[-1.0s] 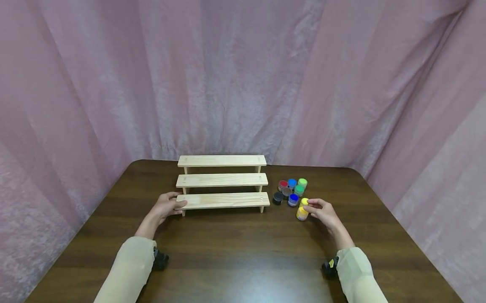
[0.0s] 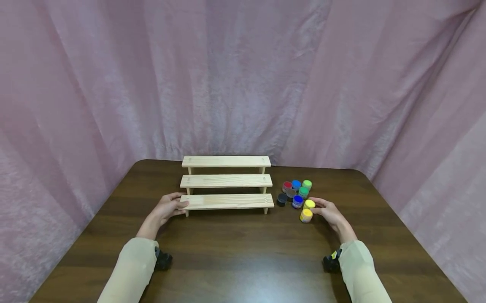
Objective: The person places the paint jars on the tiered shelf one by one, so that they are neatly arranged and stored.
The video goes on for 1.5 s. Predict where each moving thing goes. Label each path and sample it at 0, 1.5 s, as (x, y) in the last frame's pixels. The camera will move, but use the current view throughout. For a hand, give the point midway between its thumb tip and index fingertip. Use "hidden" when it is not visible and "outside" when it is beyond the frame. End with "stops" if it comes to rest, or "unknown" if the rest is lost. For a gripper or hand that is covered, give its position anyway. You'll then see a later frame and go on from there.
lemon-yellow paint jar: (309, 206) (293, 166)
right hand: (306, 203) (291, 163)

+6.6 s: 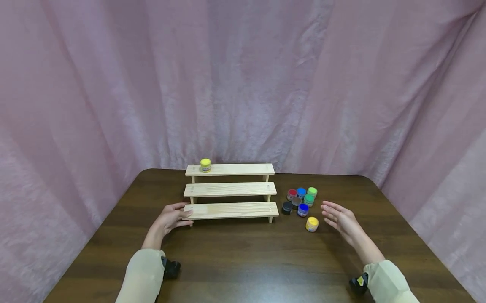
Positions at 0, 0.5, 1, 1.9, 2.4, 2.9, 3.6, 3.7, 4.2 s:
orange-yellow paint jar: (312, 224) (312, 224) (312, 224) (312, 224) (314, 223) (318, 218) (302, 193) (297, 189) (275, 174)
right hand: (319, 203) (315, 210) (308, 217) (307, 221) (309, 219) (313, 214) (297, 188) (292, 185) (270, 170)

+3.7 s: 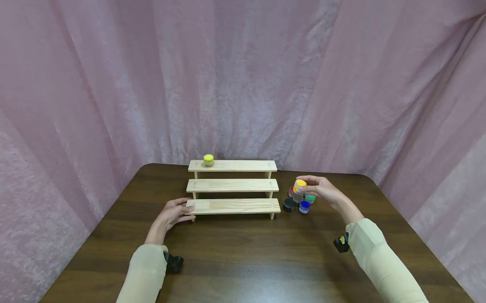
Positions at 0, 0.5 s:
orange-yellow paint jar: (300, 186) (278, 171)
right hand: (295, 182) (273, 167)

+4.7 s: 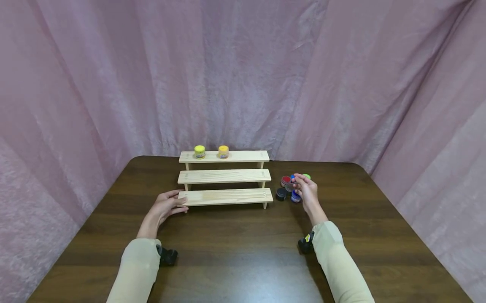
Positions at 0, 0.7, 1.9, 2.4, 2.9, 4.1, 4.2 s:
dark blue paint jar: (295, 197) (295, 197) (297, 197) (307, 194) (304, 180) (268, 150) (265, 149)
right hand: (291, 176) (299, 187) (292, 194) (301, 190) (299, 176) (264, 147) (260, 147)

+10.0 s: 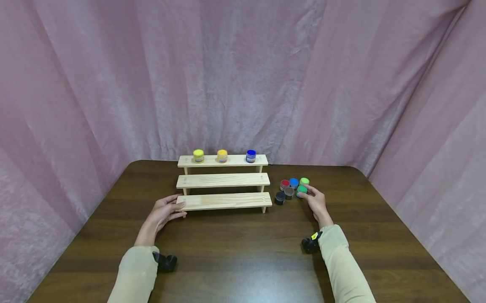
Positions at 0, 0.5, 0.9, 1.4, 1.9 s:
dark green paint jar: (301, 192) (304, 188) (301, 178) (280, 168) (255, 162)
right hand: (299, 187) (301, 184) (298, 173) (278, 163) (252, 159)

